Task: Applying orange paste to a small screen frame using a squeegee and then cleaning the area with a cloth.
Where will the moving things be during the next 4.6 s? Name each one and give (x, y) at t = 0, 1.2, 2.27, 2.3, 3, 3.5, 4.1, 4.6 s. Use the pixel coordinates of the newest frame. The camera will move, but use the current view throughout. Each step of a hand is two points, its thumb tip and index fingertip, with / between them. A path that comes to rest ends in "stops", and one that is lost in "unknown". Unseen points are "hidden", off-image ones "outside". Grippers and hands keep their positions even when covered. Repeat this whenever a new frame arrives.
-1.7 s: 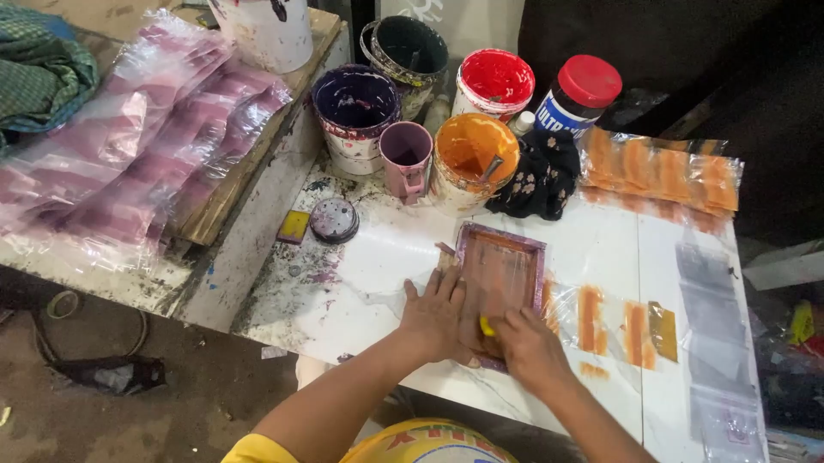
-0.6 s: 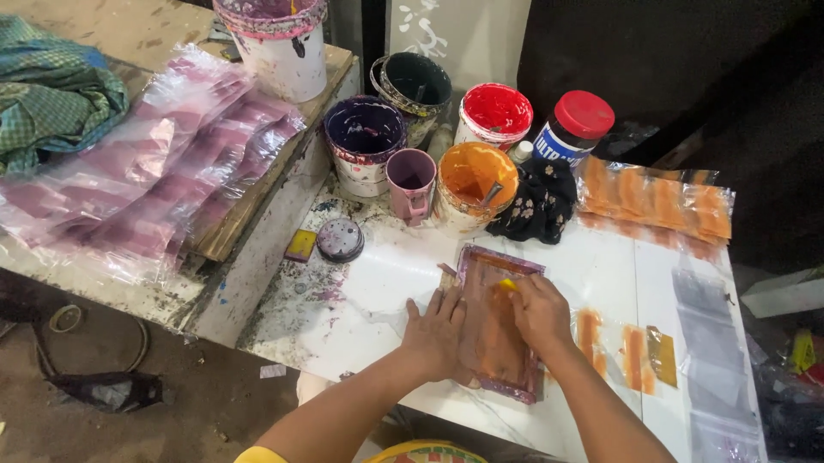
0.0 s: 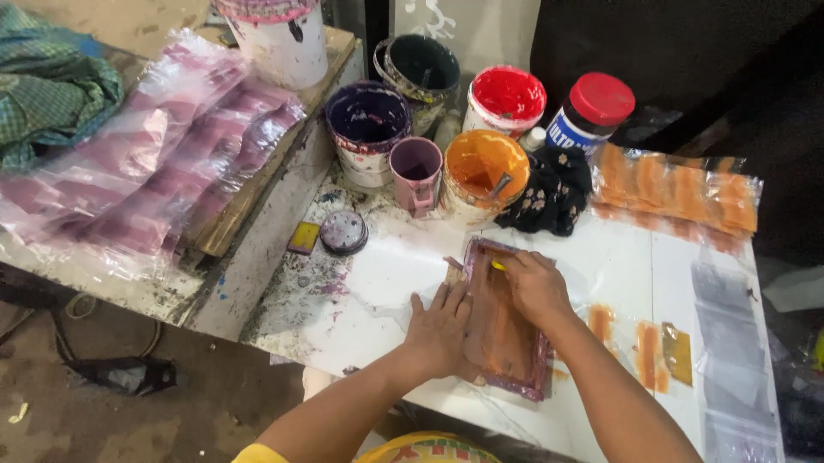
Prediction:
small yellow squeegee: (501, 266) (513, 281) (508, 339) (507, 344) (519, 287) (514, 273) (499, 308) (493, 355)
right hand: (510, 273)/(493, 256) (514, 291)/(519, 284) (523, 346)/(510, 341) (526, 351)/(507, 342) (522, 294)/(522, 290) (517, 281)/(515, 279) (501, 313)/(504, 317) (502, 359)/(497, 361)

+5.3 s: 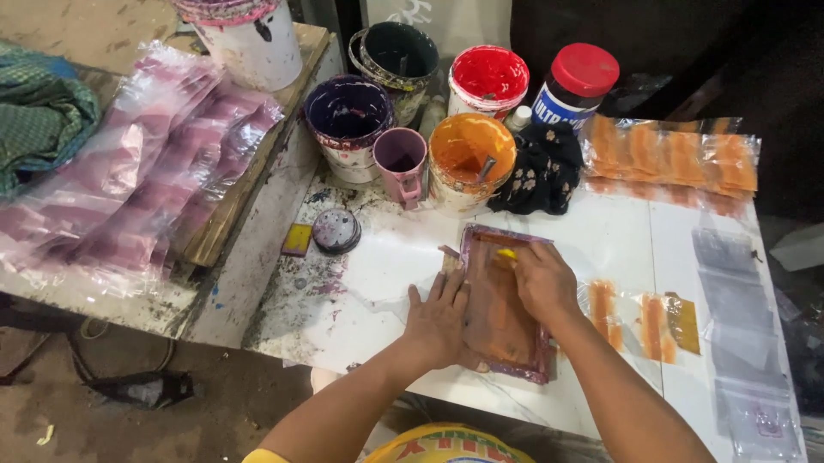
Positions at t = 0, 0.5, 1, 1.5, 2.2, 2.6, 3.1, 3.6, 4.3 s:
small yellow squeegee: (509, 255) (503, 261) (497, 342) (500, 279) (493, 240) (486, 301) (508, 323) (506, 256) (506, 264)
right hand: (517, 263)/(517, 262) (508, 267)/(511, 269) (510, 350)/(497, 335) (503, 286)/(506, 283) (499, 242)/(500, 242) (493, 307)/(497, 311) (514, 332)/(518, 332) (510, 266)/(512, 265) (513, 265)/(513, 267)

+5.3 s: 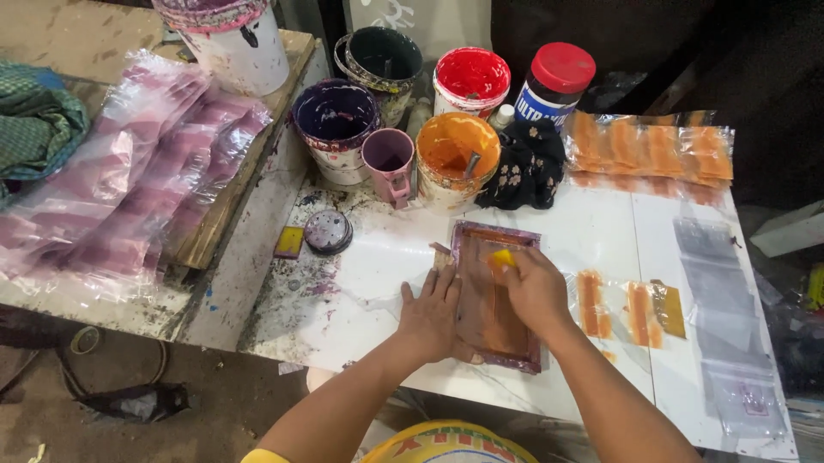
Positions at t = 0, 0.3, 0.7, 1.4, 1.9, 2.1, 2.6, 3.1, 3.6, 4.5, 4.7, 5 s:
small yellow squeegee: (502, 260) (495, 270) (493, 237) (488, 344) (506, 251) (497, 255) (493, 240) (491, 318) (489, 325) (494, 251) (482, 234) (475, 252)
right hand: (505, 269)/(508, 260) (503, 279)/(503, 273) (500, 239)/(499, 240) (500, 348)/(491, 344) (513, 261)/(511, 246) (504, 263)/(504, 258) (500, 244)/(498, 243) (505, 331)/(491, 312) (497, 321)/(492, 314) (502, 255)/(506, 261) (489, 238)/(490, 238) (477, 253)/(481, 259)

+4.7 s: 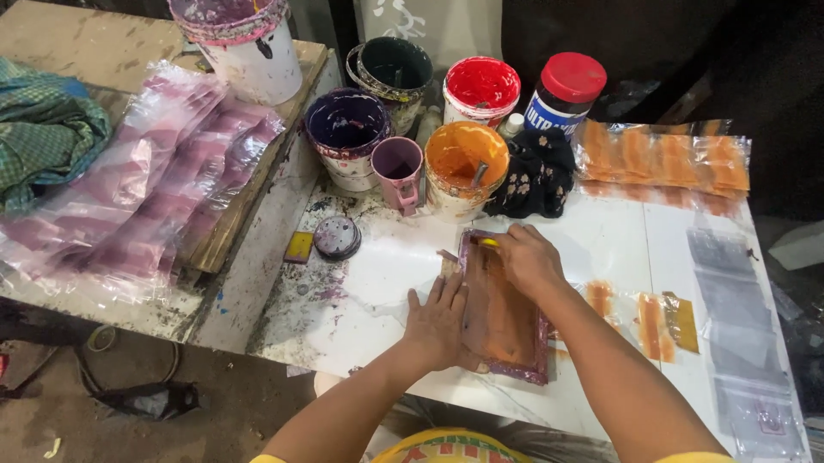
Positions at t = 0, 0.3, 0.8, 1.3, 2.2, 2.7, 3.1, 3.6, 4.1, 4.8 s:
small yellow squeegee: (491, 242) (482, 260) (481, 347) (498, 285) (500, 295) (495, 350) (513, 260) (501, 259) (509, 264) (502, 310)
right hand: (497, 246)/(498, 247) (484, 262)/(489, 268) (491, 348)/(489, 355) (504, 295)/(504, 292) (505, 298)/(504, 302) (502, 356)/(496, 349) (519, 268)/(516, 263) (506, 265)/(507, 262) (515, 264)/(520, 269) (503, 318)/(504, 309)

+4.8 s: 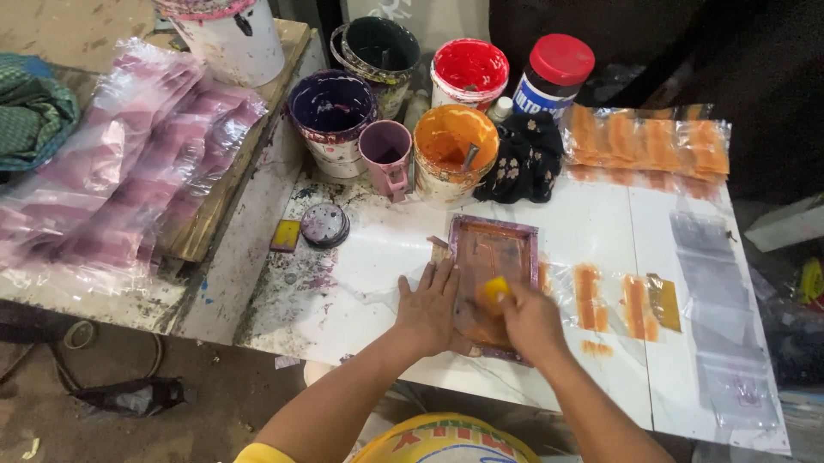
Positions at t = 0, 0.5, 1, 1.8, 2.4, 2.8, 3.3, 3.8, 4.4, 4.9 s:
small yellow squeegee: (493, 293) (491, 249) (487, 232) (478, 323) (491, 244) (479, 225) (466, 290) (490, 295) (499, 238) (489, 271)
right hand: (494, 301)/(496, 293) (499, 253)/(502, 253) (491, 232)/(494, 236) (485, 329)/(482, 330) (498, 251)/(500, 250) (487, 231)/(489, 233) (465, 296)/(474, 298) (498, 302)/(500, 307) (504, 246)/(503, 242) (498, 279)/(497, 281)

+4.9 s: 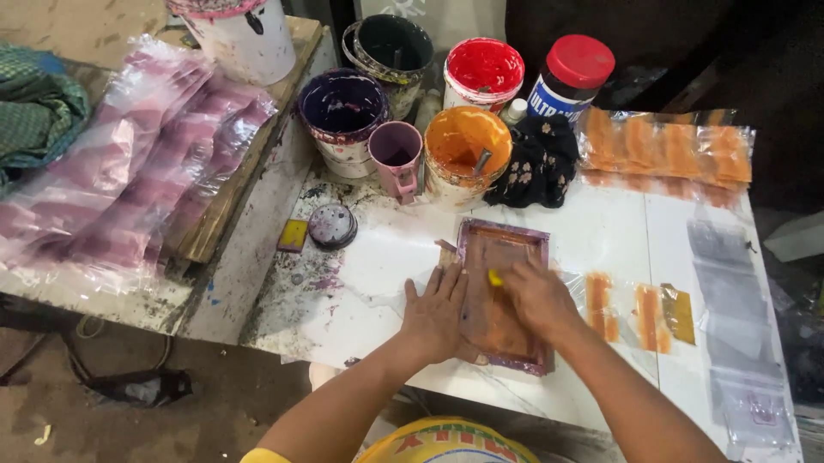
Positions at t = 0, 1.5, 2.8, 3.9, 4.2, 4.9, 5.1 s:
small yellow squeegee: (497, 278) (499, 231) (497, 254) (506, 325) (496, 332) (504, 252) (501, 232)
right hand: (506, 286)/(505, 287) (507, 234)/(506, 234) (502, 263)/(507, 261) (524, 335)/(508, 324) (504, 334)/(503, 320) (513, 261)/(510, 259) (507, 237)/(508, 236)

